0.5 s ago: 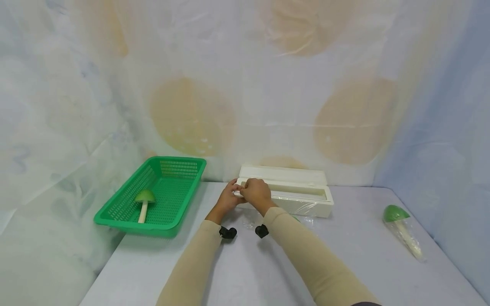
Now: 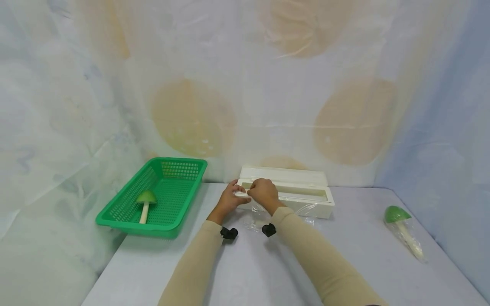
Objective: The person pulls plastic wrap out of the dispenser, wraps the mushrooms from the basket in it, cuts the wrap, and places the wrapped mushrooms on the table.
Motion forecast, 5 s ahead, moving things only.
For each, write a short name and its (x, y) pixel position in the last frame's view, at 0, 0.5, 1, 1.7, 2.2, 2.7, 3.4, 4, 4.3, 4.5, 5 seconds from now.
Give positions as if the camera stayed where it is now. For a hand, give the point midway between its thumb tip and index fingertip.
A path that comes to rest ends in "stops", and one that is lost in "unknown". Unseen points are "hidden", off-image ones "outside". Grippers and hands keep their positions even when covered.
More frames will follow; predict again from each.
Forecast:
clear plastic wrap sheet: (295, 212) (295, 212) (295, 212) (295, 212) (295, 212) (290, 222) (293, 227) (290, 227) (291, 230) stops
left hand: (251, 198) (251, 197) (251, 198) (250, 198) (250, 197) (252, 197) (252, 204) (252, 214) (257, 234) (264, 231) (271, 228)
right hand: (253, 192) (271, 195) (282, 197) (323, 200) (327, 200) (316, 204) (302, 210) (299, 214) (304, 216) stops

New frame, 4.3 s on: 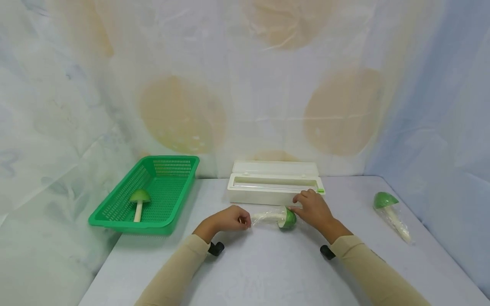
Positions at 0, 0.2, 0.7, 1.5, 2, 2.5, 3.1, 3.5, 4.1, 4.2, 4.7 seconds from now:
green-capped toy mushroom: (277, 218) (278, 218) (278, 219) (277, 222) (283, 217) (289, 206) (288, 208) (281, 205) (282, 209) stops
clear plastic wrap sheet: (273, 218) (275, 217) (277, 218) (277, 222) (282, 217) (289, 206) (288, 208) (281, 207) stops
left hand: (251, 227) (258, 223) (265, 220) (263, 222) (267, 222) (280, 220) (282, 222) (276, 217) (281, 222) (279, 220) (277, 223)
right hand: (296, 207) (295, 206) (295, 208) (299, 230) (297, 206) (296, 185) (294, 192) (289, 182) (285, 188) (286, 188) (290, 190)

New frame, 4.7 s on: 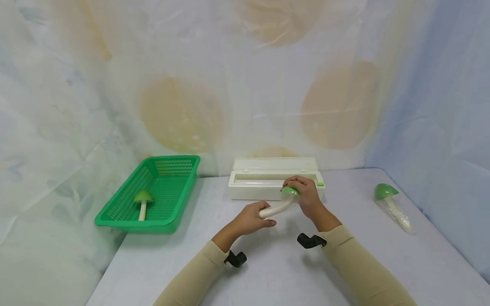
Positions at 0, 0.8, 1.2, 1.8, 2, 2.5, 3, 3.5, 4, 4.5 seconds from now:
green-capped toy mushroom: (282, 203) (276, 205) (278, 204) (280, 204) (280, 204) (283, 200) (293, 199) (287, 192) (295, 194) (313, 195)
clear plastic wrap sheet: (282, 204) (276, 206) (278, 205) (280, 205) (280, 205) (283, 201) (293, 200) (287, 193) (295, 196) (313, 198)
left hand: (278, 218) (275, 220) (277, 222) (284, 222) (283, 222) (281, 218) (282, 220) (283, 216) (270, 211) (233, 189)
right hand: (289, 185) (277, 189) (279, 187) (284, 181) (286, 180) (293, 177) (309, 173) (301, 188) (305, 187) (323, 186)

